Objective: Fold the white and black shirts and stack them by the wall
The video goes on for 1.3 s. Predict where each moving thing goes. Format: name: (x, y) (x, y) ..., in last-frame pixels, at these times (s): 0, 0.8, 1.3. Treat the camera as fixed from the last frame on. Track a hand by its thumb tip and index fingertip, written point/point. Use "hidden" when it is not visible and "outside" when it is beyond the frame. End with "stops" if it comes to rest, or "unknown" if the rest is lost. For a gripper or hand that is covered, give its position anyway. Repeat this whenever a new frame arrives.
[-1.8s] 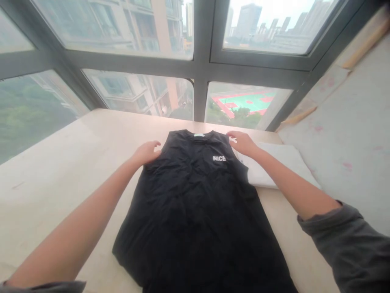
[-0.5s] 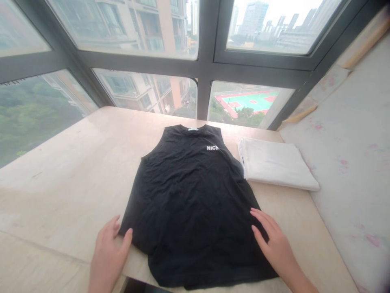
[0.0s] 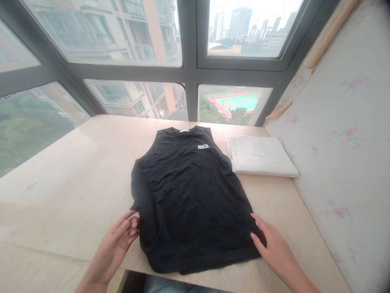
left hand: (133, 221)/(136, 214) (150, 210)/(148, 211) (104, 244)/(98, 245)
right hand: (256, 233)/(252, 216) (256, 238)/(250, 220) (264, 230)/(257, 223)

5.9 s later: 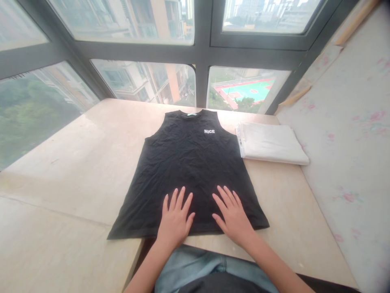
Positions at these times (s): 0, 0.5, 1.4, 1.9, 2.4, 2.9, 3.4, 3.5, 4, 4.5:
left hand: (190, 211)/(192, 194) (195, 230)/(199, 229) (193, 229)/(201, 224) (192, 229)/(198, 226) (192, 238)/(197, 237) (158, 180)/(161, 177) (155, 151)/(149, 145) (154, 152)/(147, 146) (188, 130)/(186, 124) (183, 119)/(183, 120)
right hand: (217, 213)/(213, 196) (213, 228)/(210, 231) (213, 218)/(207, 222) (216, 223)/(210, 225) (217, 239)/(213, 238) (213, 211)/(209, 211) unknown

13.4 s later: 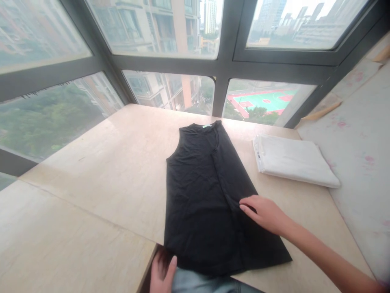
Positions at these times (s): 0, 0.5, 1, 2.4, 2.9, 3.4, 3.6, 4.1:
black sleeveless shirt: (210, 191) (205, 194) (218, 186) (221, 180) (216, 171) stops
right hand: (241, 206)/(237, 206) (162, 164)/(165, 160) (199, 149)/(197, 146) (215, 178)/(214, 168) (211, 167)/(211, 159) (236, 227)/(232, 213) (239, 243)/(234, 230) (245, 230)/(239, 227)

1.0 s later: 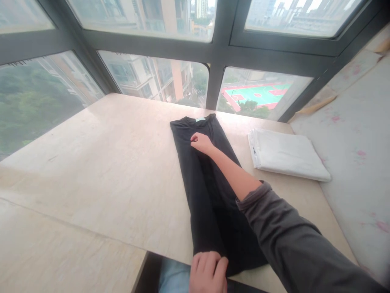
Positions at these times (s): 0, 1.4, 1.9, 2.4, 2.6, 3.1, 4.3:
black sleeveless shirt: (213, 186) (217, 178) (212, 170) (212, 169) (213, 170) stops
left hand: (218, 266)/(229, 263) (227, 267)/(234, 262) (210, 242)/(217, 237) (216, 246)/(220, 236) (222, 244)/(226, 232) (220, 237)/(228, 226) (232, 239)/(237, 237)
right hand: (192, 145)/(190, 143) (210, 176)/(208, 166) (206, 165)/(205, 156) (233, 228)/(229, 214) (236, 244)/(232, 232) (243, 230)/(237, 228) (268, 235)/(254, 225)

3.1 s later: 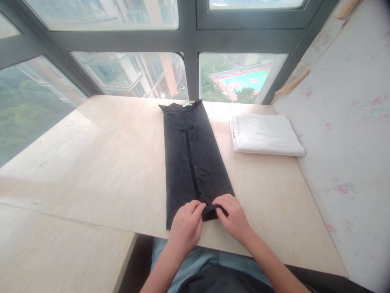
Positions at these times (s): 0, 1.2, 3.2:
left hand: (198, 216)/(205, 206) (206, 216)/(211, 214) (197, 206)/(200, 201)
right hand: (218, 208)/(213, 206) (242, 209)/(228, 202) (175, 131)/(182, 129)

